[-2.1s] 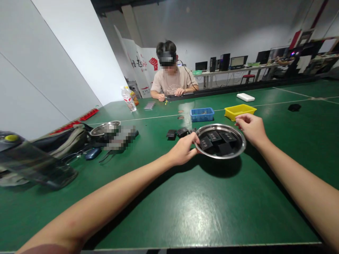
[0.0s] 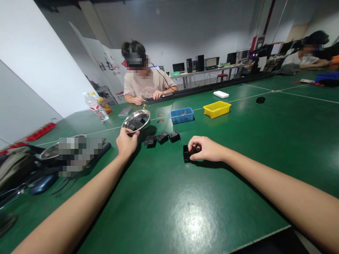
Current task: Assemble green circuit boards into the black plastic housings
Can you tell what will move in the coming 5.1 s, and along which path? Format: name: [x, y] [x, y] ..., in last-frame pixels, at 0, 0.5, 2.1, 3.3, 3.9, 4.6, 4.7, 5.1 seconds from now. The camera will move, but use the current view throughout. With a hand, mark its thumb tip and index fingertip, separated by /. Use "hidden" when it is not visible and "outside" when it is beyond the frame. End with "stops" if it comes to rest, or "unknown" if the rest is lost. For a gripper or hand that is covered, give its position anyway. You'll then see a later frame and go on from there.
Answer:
steel bowl of black housings: [136, 123] [145, 128] [140, 128] stops
open black plastic housing: [190, 153] [189, 158] hidden [199, 161] stops
blue plastic basket: [182, 116] [182, 116] [185, 120] [194, 139] stops
left hand: [138, 133]/[132, 133] [144, 133]/[144, 130] unknown
right hand: [191, 160]/[191, 153] [187, 163]/[186, 155] [192, 123]/[196, 121] [201, 138]/[207, 144] [192, 147]/[192, 143] [193, 143]/[199, 144] [195, 140]/[201, 144] [198, 133]/[201, 141]

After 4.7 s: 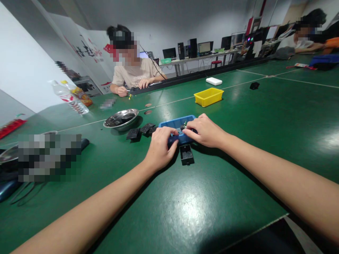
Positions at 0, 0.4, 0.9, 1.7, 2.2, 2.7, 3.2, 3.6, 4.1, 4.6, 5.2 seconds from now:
blue plastic basket: [178, 130] [178, 129] [179, 121] [179, 115] [175, 106] stops
green circuit board: [184, 128] [183, 127] [199, 140] [185, 142] stops
yellow plastic basket: [209, 97] [209, 97] [209, 97] [209, 97] [209, 97] [205, 99] [177, 96] [158, 109] [158, 107] [193, 91] [208, 98]
flat black plastic cover: hidden hidden hidden hidden hidden hidden [179, 109] [166, 123] [167, 128] [168, 133] [175, 140]
left hand: [176, 140]/[177, 137] [173, 141]/[179, 141] [168, 142]/[178, 130] [188, 151]/[191, 139] [191, 156]/[195, 142] [189, 154]/[193, 142] [175, 137]/[175, 124] [172, 134]/[160, 119] [168, 132]/[168, 121] [172, 134]/[178, 137] [173, 134]/[177, 150]
right hand: [182, 132]/[189, 136] [185, 124]/[190, 132] [188, 130]/[197, 135] [189, 119]/[191, 117] [189, 107]/[188, 96] [205, 106]/[206, 105] [189, 114]/[190, 117] [178, 124]/[182, 128] [178, 123]/[183, 127] [193, 107]/[195, 109] [205, 110]/[204, 98]

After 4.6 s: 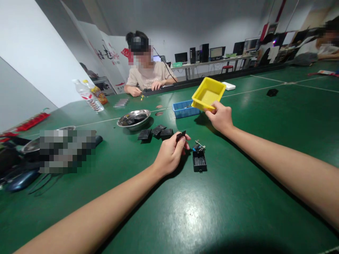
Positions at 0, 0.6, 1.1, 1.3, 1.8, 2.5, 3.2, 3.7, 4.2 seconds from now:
green circuit board: [199, 148] [199, 148] [199, 148] [194, 145] [195, 150] [195, 149] [191, 146] [189, 143] [194, 146]
yellow plastic basket: [209, 95] [223, 102] stops
flat black plastic cover: [181, 136] [188, 144] [189, 141] [187, 141] [191, 145] [204, 133] [205, 139] stops
left hand: [186, 138]/[190, 141] [187, 138]/[188, 155] [190, 140]/[189, 154] [191, 141]/[186, 155] [194, 150]/[194, 153] [193, 147]/[192, 147] [188, 141]/[192, 140] [195, 149]/[192, 137] [197, 150]/[195, 140]
right hand: [206, 111]/[207, 113] [217, 114]/[217, 102] [197, 133]/[196, 139] [190, 151]/[189, 145] [193, 150]/[190, 146] [206, 131]/[206, 132] [207, 137]/[200, 135] [207, 138]/[200, 136] [206, 140]/[201, 138]

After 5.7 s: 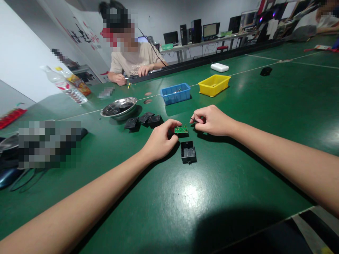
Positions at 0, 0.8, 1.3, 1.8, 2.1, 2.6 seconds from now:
left hand: [175, 136]/[182, 127] [182, 136]/[181, 131] [182, 135]/[179, 131] stops
right hand: [198, 126]/[205, 125] [189, 130]/[199, 128] [190, 130]/[200, 128] [190, 128]/[200, 127] stops

